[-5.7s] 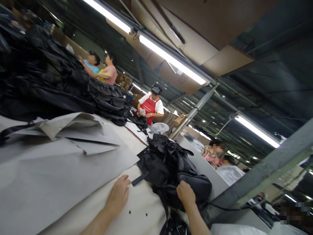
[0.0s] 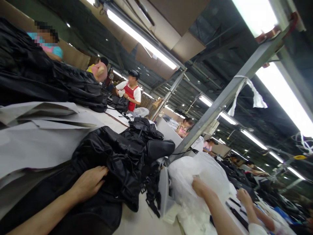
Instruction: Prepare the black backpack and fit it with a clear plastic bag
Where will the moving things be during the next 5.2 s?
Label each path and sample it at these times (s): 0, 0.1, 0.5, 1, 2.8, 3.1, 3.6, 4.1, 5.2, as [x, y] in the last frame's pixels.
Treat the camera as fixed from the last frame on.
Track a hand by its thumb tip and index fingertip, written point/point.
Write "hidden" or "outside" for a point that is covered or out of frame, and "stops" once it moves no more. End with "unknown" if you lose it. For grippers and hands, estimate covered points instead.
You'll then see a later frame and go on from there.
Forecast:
black backpack: [95, 180] [96, 179] [100, 175] [99, 175] [103, 183] [103, 183] [104, 182] [105, 181] [107, 179]
clear plastic bag: hidden hidden [201, 180] [210, 177] [61, 219] [65, 225] [69, 221] [85, 208] hidden

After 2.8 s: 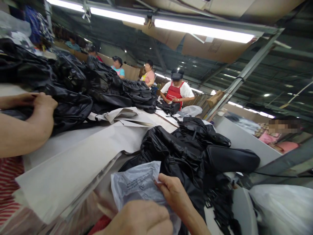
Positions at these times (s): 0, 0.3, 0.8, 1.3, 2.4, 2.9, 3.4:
clear plastic bag: [142, 193] [143, 198] [145, 196] [154, 192] hidden hidden hidden
right hand: [159, 183]/[162, 191] [164, 176]/[159, 175] [177, 168]/[172, 168] [176, 166]/[173, 164] [185, 165]/[178, 167] [187, 161]/[182, 162] [185, 168]/[178, 169]

